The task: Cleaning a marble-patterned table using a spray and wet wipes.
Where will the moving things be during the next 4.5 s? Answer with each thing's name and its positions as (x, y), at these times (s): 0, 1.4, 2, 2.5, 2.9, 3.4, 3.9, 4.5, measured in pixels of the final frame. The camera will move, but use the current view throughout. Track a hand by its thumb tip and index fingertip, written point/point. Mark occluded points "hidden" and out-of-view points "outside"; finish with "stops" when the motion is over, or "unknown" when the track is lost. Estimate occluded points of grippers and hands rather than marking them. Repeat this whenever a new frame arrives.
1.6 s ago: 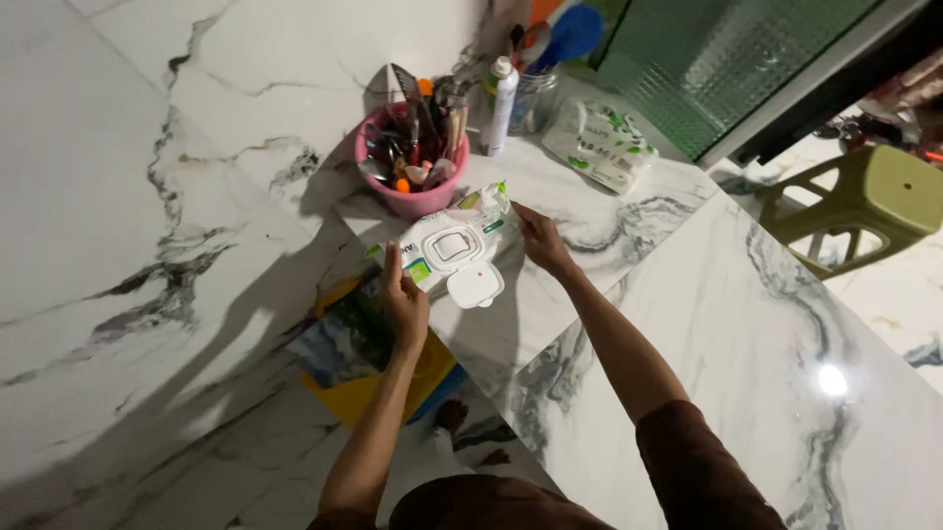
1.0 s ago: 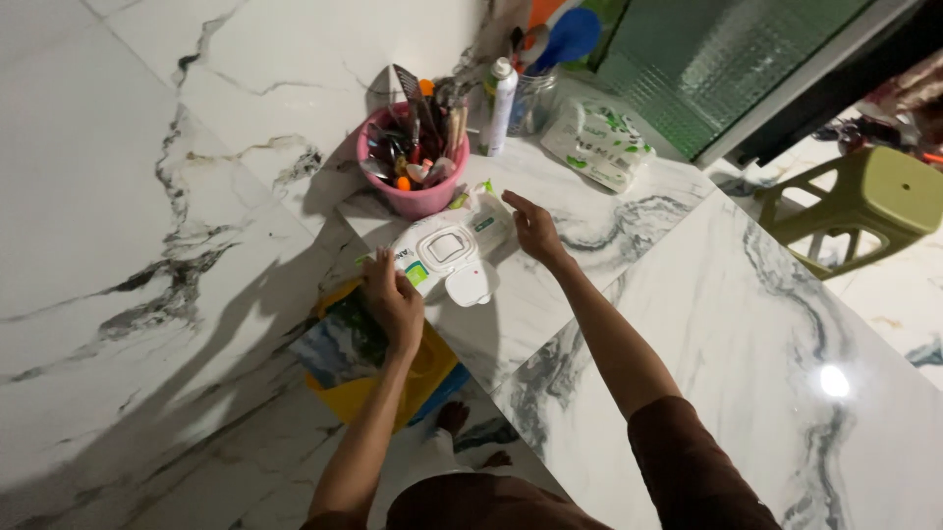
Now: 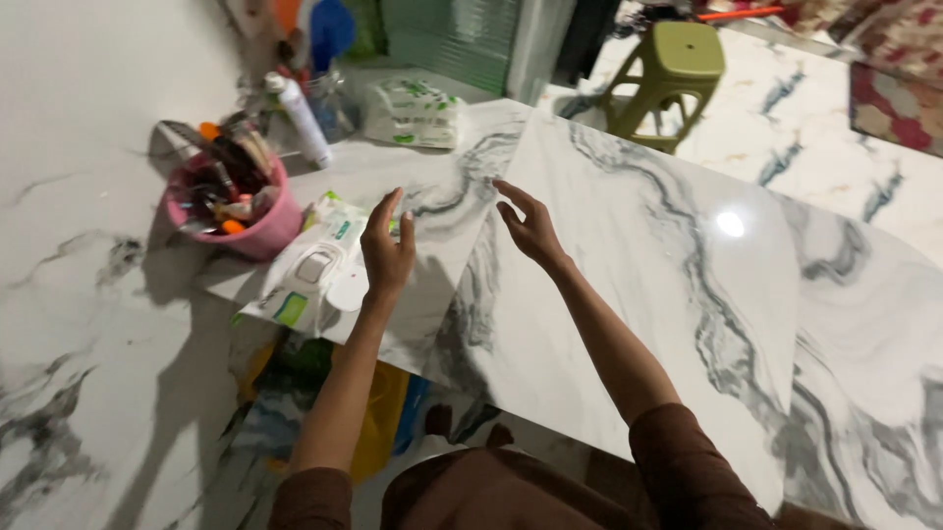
white and green wet wipes pack with flip lid: (318, 265) (318, 265) (318, 265) (318, 265) (301, 244) (312, 240) (302, 235) (302, 235)
left hand: (406, 212)/(399, 189) (431, 274)/(422, 249) (348, 327)/(336, 308) (339, 315)/(329, 296) (306, 279)/(295, 260) (285, 233)/(280, 214) (278, 186)/(274, 165) (308, 136)/(289, 117)
right hand: (497, 204)/(493, 181) (503, 253)/(495, 227) (391, 289)/(378, 267) (376, 278)/(363, 260) (340, 247)/(322, 234) (324, 226)/(305, 213) (321, 184)/(314, 165) (336, 121)/(333, 102)

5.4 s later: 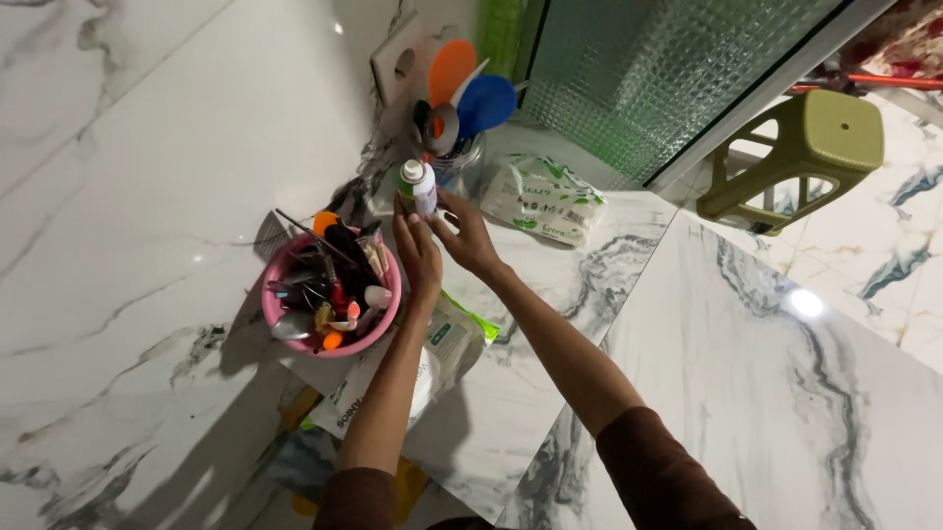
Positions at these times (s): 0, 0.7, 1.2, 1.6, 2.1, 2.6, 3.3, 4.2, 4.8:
white and green spray can: (420, 193) (571, 268) (654, 377) (681, 408) (647, 430) (592, 427) (631, 340) (589, 411) (526, 505)
left hand: (414, 216)/(398, 196) (551, 288)/(569, 271) (690, 408)/(675, 396) (737, 424)/(740, 432) (745, 431)/(714, 459) (682, 420)/(656, 438) (748, 311)/(707, 318) (691, 403)/(643, 392) outside/(575, 515)
right hand: (427, 218)/(432, 185) (579, 309)/(585, 284) (707, 429)/(701, 391) (791, 478)/(753, 431) (779, 443)/(722, 446) (699, 420)/(655, 416) (748, 306)/(699, 313) (698, 390)/(655, 394) (608, 526)/(568, 518)

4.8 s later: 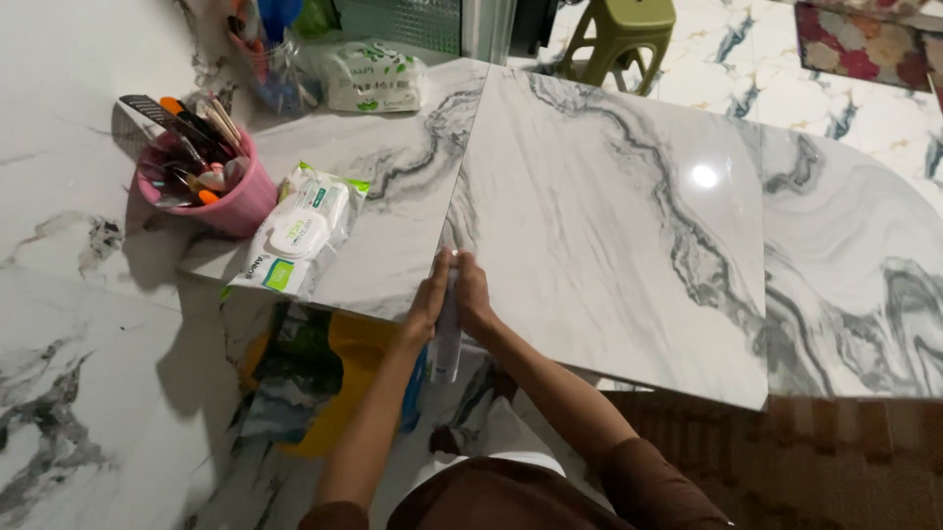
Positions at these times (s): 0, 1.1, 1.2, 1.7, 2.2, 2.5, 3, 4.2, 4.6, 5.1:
white and green spray can: (448, 321) (542, 238) (554, 219) (597, 158) (604, 168) (604, 180) (591, 220) (566, 376) (585, 361) (607, 272)
left hand: (441, 255)/(459, 275) (557, 173)/(558, 217) (568, 154)/(569, 198) (615, 94)/(615, 136) (622, 103)/(625, 143) (623, 116)/(624, 159) (607, 155)/(609, 197) (592, 317)/(589, 360) (612, 301)/(605, 344) (637, 210)/(632, 256)
right hand: (467, 250)/(444, 265) (574, 174)/(550, 196) (585, 154)/(562, 174) (627, 98)/(606, 113) (636, 109)/(618, 127) (637, 119)/(615, 139) (623, 158)/(602, 179) (614, 323)/(585, 335) (634, 308)/(602, 319) (656, 219)/(626, 237)

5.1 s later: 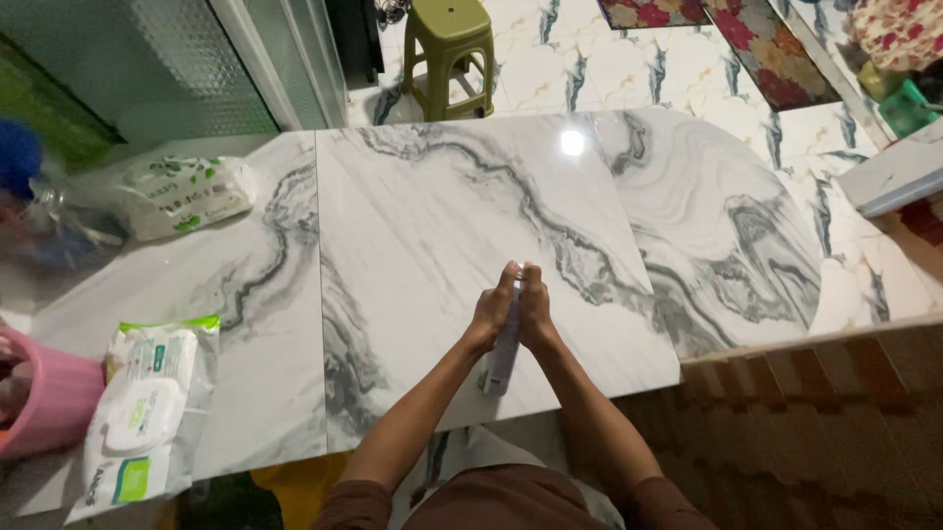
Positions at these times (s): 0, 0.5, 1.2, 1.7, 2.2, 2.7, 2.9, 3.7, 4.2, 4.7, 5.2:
white and green spray can: (505, 334) (508, 243) (515, 188) (563, 186) (583, 237) (567, 328) (562, 375) (581, 408) (608, 292) (603, 214) (608, 184)
left hand: (510, 263)/(524, 306) (507, 177)/(520, 222) (509, 122)/(522, 155) (565, 121)/(571, 166) (590, 172)/(595, 219) (574, 261)/(583, 302) (569, 308)/(576, 351) (589, 338)/(599, 378) (613, 225)/(622, 270) (603, 149)/(610, 193) (606, 123)/(612, 164)
right hand: (533, 261)/(510, 287) (527, 174)/(508, 198) (523, 127)/(509, 143) (582, 122)/(564, 143) (613, 171)/(585, 194) (603, 259)/(572, 275) (597, 302)/(568, 324) (610, 335)/(589, 356) (634, 223)/(609, 242) (618, 147)/(603, 169) (621, 122)/(605, 142)

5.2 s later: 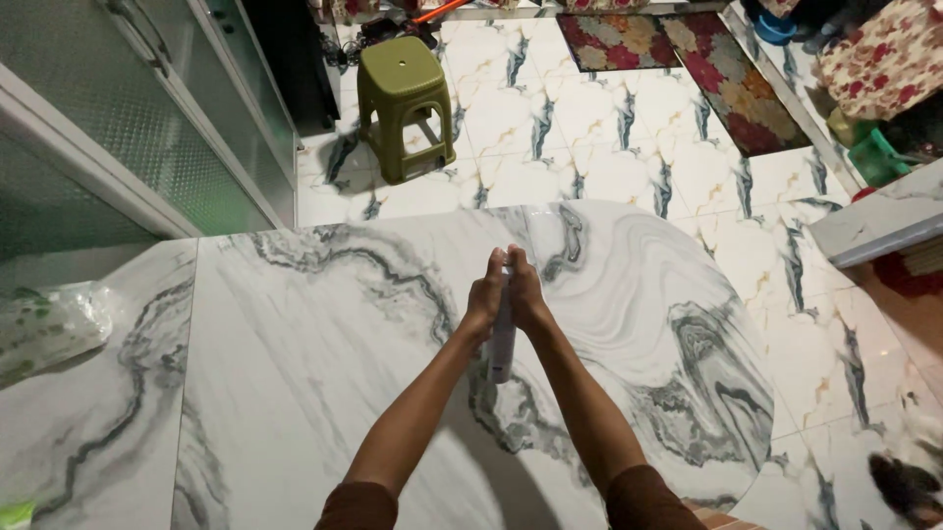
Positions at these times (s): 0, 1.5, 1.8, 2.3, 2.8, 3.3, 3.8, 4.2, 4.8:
white and green spray can: (504, 321) outside outside outside outside outside (259, 384) (253, 368) (126, 399)
left hand: (495, 252)/(513, 291) (500, 478)/(519, 521) outside outside outside (207, 454)/(267, 476) (227, 311)/(280, 340) (220, 300)/(275, 325) (98, 346)/(154, 355)
right hand: (518, 246)/(501, 267) (524, 476)/(511, 481) outside outside outside (234, 433)/(236, 464) (252, 295)/(250, 322) (242, 283)/(240, 312) (90, 329)/(100, 357)

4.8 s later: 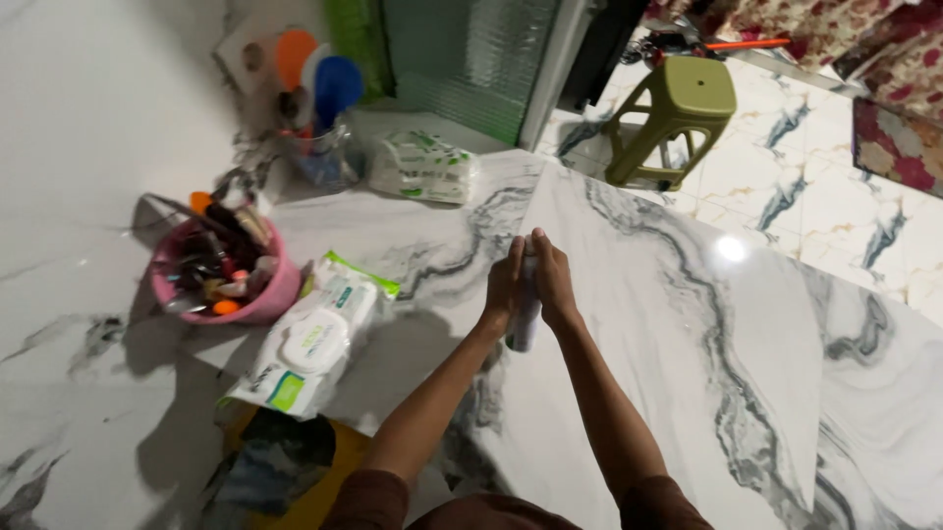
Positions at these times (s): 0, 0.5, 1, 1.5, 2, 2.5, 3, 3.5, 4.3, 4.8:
white and green spray can: (525, 299) (417, 229) (372, 186) (320, 177) (293, 170) (275, 166) (263, 165) (270, 171) stops
left hand: (520, 244)/(531, 270) (387, 204)/(405, 206) (332, 182)/(347, 176) (285, 181)/(293, 163) (263, 173)/(264, 158) (251, 172)/(245, 160) (242, 170)/(231, 161) (277, 182)/(248, 178) (337, 182)/(340, 169) (369, 156)/(372, 146)
right hand: (541, 232)/(523, 254) (434, 208)/(414, 224) (387, 169)/(381, 199) (334, 156)/(330, 181) (304, 145)/(297, 168) (289, 140)/(285, 168) (279, 145)/(278, 170) (307, 170)/(299, 165) (417, 187)/(414, 175) (460, 175)/(458, 164)

